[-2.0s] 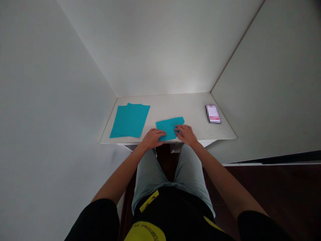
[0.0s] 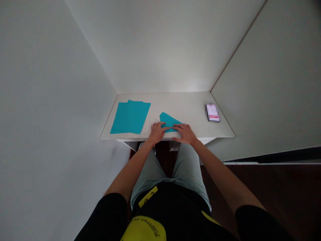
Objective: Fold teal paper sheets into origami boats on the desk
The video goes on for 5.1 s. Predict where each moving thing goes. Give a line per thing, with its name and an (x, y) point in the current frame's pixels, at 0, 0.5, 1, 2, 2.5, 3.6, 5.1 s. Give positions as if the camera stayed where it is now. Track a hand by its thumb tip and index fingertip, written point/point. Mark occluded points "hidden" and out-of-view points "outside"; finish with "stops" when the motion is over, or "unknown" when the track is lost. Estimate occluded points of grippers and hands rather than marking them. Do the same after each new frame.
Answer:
folded teal origami paper: (169, 122) (171, 129) (171, 129) (170, 131) (169, 133) (169, 128) (169, 131)
left hand: (164, 130)/(169, 127) (166, 130)/(170, 129) (172, 139)/(171, 131) (167, 143)/(167, 130) (157, 141)/(162, 134) (160, 132)/(155, 126) (161, 135)/(160, 128)
right hand: (173, 138)/(171, 127) (170, 145)/(166, 133) (176, 134)/(174, 130) (172, 144)/(173, 129) (181, 139)/(178, 133) (162, 142)/(159, 133) (162, 148)/(160, 134)

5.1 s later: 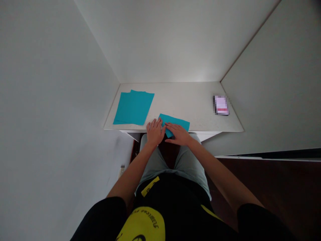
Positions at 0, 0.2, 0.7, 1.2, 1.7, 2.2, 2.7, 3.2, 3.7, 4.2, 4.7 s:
folded teal origami paper: (173, 123) (170, 122) (170, 121) (173, 124) (174, 126) (177, 128) (179, 125) (176, 129) (175, 121) stops
left hand: (164, 127)/(164, 120) (164, 123)/(164, 116) (163, 122)/(164, 115) (160, 122)/(160, 119) (162, 125)/(164, 120) (162, 130)/(169, 126) (164, 132)/(168, 126) (165, 131)/(168, 127) (164, 124)/(163, 121) (164, 127)/(165, 125) (168, 128)/(172, 121)
right hand: (166, 141)/(163, 126) (176, 137)/(173, 125) (181, 127)/(181, 127) (183, 123)/(182, 115) (186, 123)/(183, 118) (191, 126)/(189, 126) (164, 136)/(164, 123) (185, 132)/(185, 125) (187, 122)/(189, 122) (169, 133)/(167, 125) (180, 121)/(178, 117)

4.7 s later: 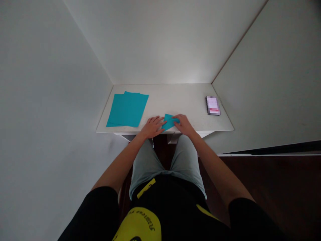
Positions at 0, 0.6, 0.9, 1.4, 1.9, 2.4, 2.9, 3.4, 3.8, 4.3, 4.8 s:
left hand: (163, 129)/(167, 122) (163, 129)/(167, 122) (163, 129)/(167, 122) (163, 129)/(167, 122) (164, 129)/(163, 126) (165, 129)/(164, 127) (166, 128)/(166, 124) (169, 123)/(167, 119) (163, 121)/(165, 118) (158, 118)/(160, 116) (157, 121)/(162, 119)
right hand: (175, 121)/(172, 118) (182, 118)/(182, 114) (181, 119)/(180, 117) (177, 128)/(177, 118) (183, 131)/(181, 126) (183, 129)/(182, 128) (184, 123)/(182, 123) (175, 113)/(173, 114) (168, 118)/(174, 105) (174, 121)/(169, 117) (175, 123)/(170, 121)

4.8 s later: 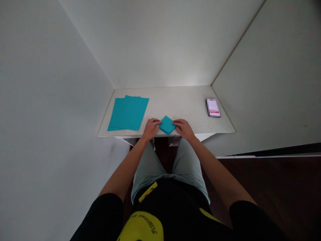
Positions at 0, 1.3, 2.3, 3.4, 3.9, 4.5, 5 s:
left hand: (158, 124)/(162, 122) (168, 131)/(168, 119) (161, 127)/(163, 126) (163, 136)/(166, 127) (163, 123)/(165, 121) (161, 132)/(166, 125) (165, 135)/(165, 125)
right hand: (175, 126)/(170, 124) (172, 128)/(168, 124) (176, 126)/(174, 123) (174, 136)/(172, 127) (176, 122)/(175, 120) (173, 129)/(168, 124) (175, 132)/(175, 122)

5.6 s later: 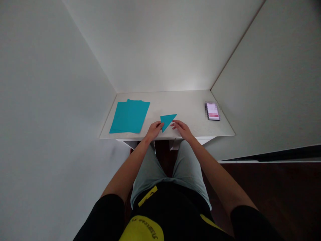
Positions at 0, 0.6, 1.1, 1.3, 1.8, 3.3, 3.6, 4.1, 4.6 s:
folded teal origami paper: (167, 120) (168, 123) (168, 124) (169, 124) (169, 124) (169, 127) (168, 126) (167, 128) (167, 125)

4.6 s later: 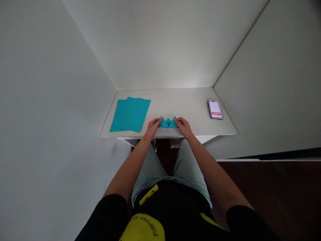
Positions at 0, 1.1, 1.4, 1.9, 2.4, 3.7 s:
left hand: (162, 118)/(162, 120) (170, 135)/(170, 125) (168, 135)/(168, 124) (160, 128)/(160, 122) (162, 127)/(160, 121) (158, 123)/(157, 117)
right hand: (174, 119)/(175, 123) (176, 122)/(176, 117) (165, 132)/(165, 122) (182, 128)/(182, 119) (214, 113)/(216, 111) (179, 122)/(178, 120)

